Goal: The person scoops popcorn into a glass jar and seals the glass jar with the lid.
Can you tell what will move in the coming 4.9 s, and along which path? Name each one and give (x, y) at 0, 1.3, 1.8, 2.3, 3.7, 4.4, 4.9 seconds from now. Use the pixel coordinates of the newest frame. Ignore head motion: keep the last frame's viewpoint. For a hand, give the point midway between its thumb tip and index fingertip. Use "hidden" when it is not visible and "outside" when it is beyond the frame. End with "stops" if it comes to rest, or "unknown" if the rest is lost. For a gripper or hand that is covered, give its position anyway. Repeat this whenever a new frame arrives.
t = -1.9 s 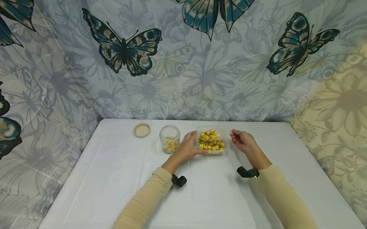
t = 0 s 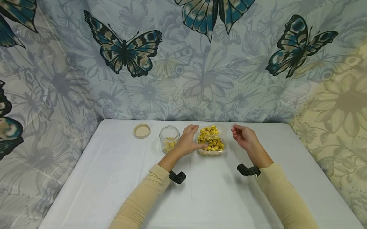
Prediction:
clear plastic scoop: (216, 130) (210, 124) (204, 123) (196, 123) (189, 120) (184, 120) (186, 121)
left hand: (208, 135) (192, 125) (182, 126) (176, 130) (174, 135) stops
right hand: (239, 125) (235, 117) (228, 116) (218, 117) (206, 108) (199, 106) (203, 107)

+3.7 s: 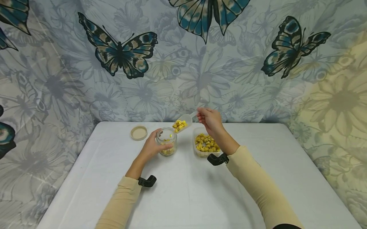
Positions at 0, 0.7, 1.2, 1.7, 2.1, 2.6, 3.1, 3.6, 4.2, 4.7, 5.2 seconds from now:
clear plastic scoop: (185, 121) (181, 121) (182, 122) (183, 122) (184, 122) (185, 122) (186, 122) (187, 121) (195, 119) (205, 119) (213, 122)
right hand: (202, 109) (196, 107) (199, 108) (200, 109) (201, 110) (203, 109) (205, 109) (208, 109) (218, 108) (227, 108) (235, 111)

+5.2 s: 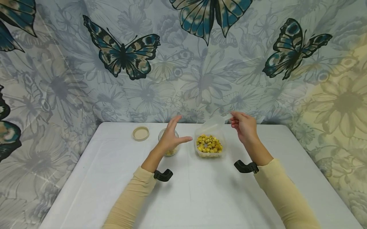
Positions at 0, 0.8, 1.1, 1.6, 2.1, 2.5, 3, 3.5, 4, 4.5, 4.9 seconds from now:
clear plastic scoop: (214, 123) (223, 130) (225, 132) (225, 136) (220, 140) (218, 140) (216, 143) (214, 144) stops
left hand: (192, 127) (204, 139) (205, 142) (206, 145) unknown
right hand: (237, 111) (244, 118) (244, 119) (240, 122) (237, 126) (236, 127) (235, 134) (233, 137) stops

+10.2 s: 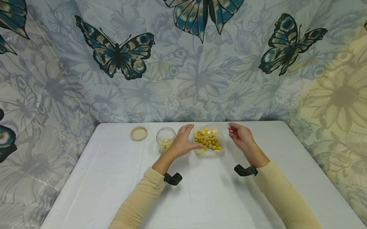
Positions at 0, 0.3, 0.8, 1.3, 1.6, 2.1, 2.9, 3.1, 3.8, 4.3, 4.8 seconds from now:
clear plastic scoop: (212, 130) (211, 125) (206, 123) (196, 123) (191, 125) (188, 125) (183, 122) stops
left hand: (203, 135) (201, 130) (192, 128) (179, 129) (174, 131) (170, 136) stops
right hand: (235, 123) (235, 119) (230, 115) (219, 115) (213, 116) (210, 117) (201, 110) (199, 109) (203, 111) stops

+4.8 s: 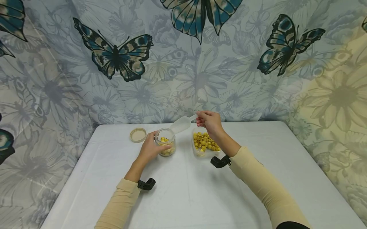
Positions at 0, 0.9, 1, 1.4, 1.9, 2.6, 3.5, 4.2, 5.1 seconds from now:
clear plastic scoop: (182, 124) (184, 124) (184, 124) (187, 122) (195, 117) (210, 115) (220, 124) (222, 132) (216, 136)
left hand: (169, 139) (169, 138) (169, 138) (171, 134) (176, 129) (189, 126) (204, 137) (204, 142) (203, 142)
right hand: (202, 112) (204, 113) (204, 112) (207, 111) (216, 106) (233, 105) (243, 115) (238, 119) (234, 126)

